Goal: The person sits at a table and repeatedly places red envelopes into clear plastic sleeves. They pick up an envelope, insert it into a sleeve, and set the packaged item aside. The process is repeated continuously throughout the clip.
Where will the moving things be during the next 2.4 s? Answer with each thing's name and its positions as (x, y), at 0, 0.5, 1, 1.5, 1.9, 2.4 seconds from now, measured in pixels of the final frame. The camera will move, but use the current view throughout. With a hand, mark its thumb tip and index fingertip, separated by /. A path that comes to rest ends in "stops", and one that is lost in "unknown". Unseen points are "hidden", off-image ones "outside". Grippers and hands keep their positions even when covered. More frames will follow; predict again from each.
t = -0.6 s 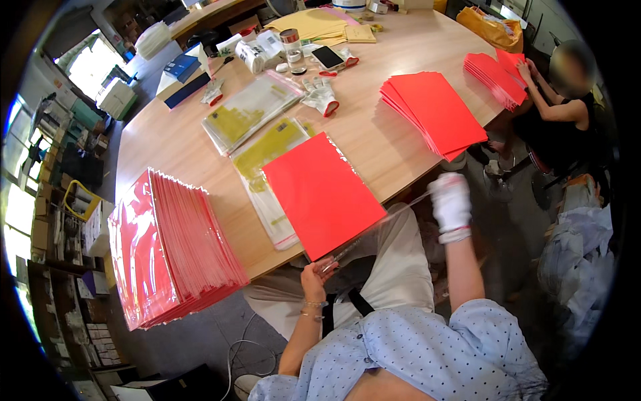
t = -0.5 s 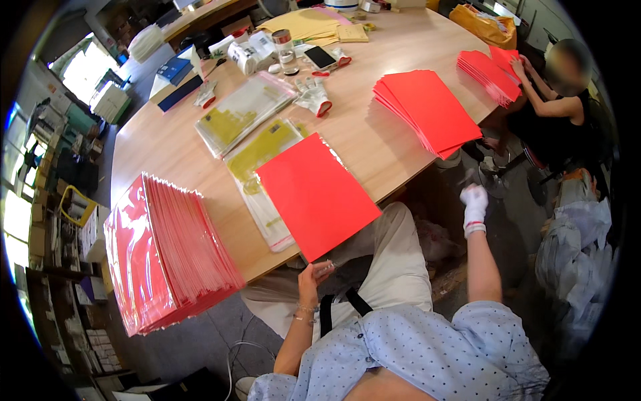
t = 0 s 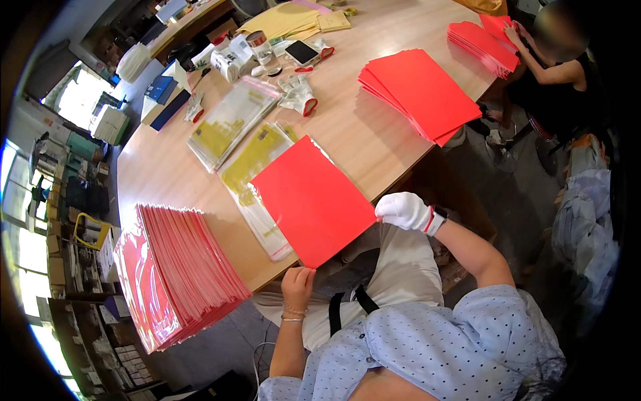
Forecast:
red envelope in clear plastic sleeve: (312, 200) (314, 204) (130, 271) (146, 277) stops
red envelope: (423, 92) (423, 92) (423, 92) (423, 92) (425, 85) (434, 116)
left hand: (315, 269)/(309, 268) (300, 261)/(305, 259) (135, 341)/(131, 329) (139, 368)/(134, 364) (258, 291)/(253, 285) (288, 213)/(284, 211)
right hand: (382, 217)/(380, 214) (375, 217)/(372, 209) (199, 291)/(189, 282) (321, 219)/(313, 210) (436, 130)/(434, 114) (475, 158)/(471, 155)

